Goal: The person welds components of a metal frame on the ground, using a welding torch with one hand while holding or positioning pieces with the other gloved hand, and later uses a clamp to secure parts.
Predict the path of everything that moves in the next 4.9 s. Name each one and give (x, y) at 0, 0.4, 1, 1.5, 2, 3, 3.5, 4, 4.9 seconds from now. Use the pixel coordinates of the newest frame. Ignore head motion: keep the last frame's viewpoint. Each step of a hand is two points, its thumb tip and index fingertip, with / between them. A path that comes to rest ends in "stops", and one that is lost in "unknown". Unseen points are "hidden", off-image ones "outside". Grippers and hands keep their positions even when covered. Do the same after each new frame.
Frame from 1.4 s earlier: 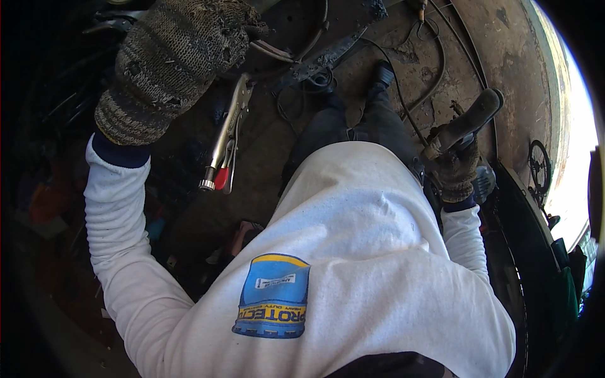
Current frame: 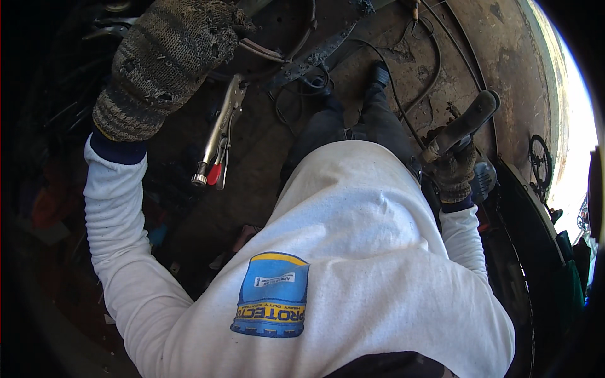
welding electrode holder with rod: (462, 125) (462, 124) (463, 124) (465, 123) (464, 124) (488, 159) (469, 138) (470, 134) (444, 127)
left hand: (222, 30)/(242, 15) (220, 33)/(238, 18) (218, 32)/(240, 15) (224, 33)/(243, 20) (219, 33)/(239, 19) (215, 31)/(240, 13) (219, 12)/outside outside (232, 19)/(208, 0)
right hand: (440, 152)/(446, 128) (439, 148)/(445, 127) (440, 147)/(445, 127) (441, 149)/(447, 126) (443, 151)/(448, 125) (456, 169)/(464, 148) (454, 161)/(462, 138) (449, 162)/(461, 131) (439, 152)/(449, 119)

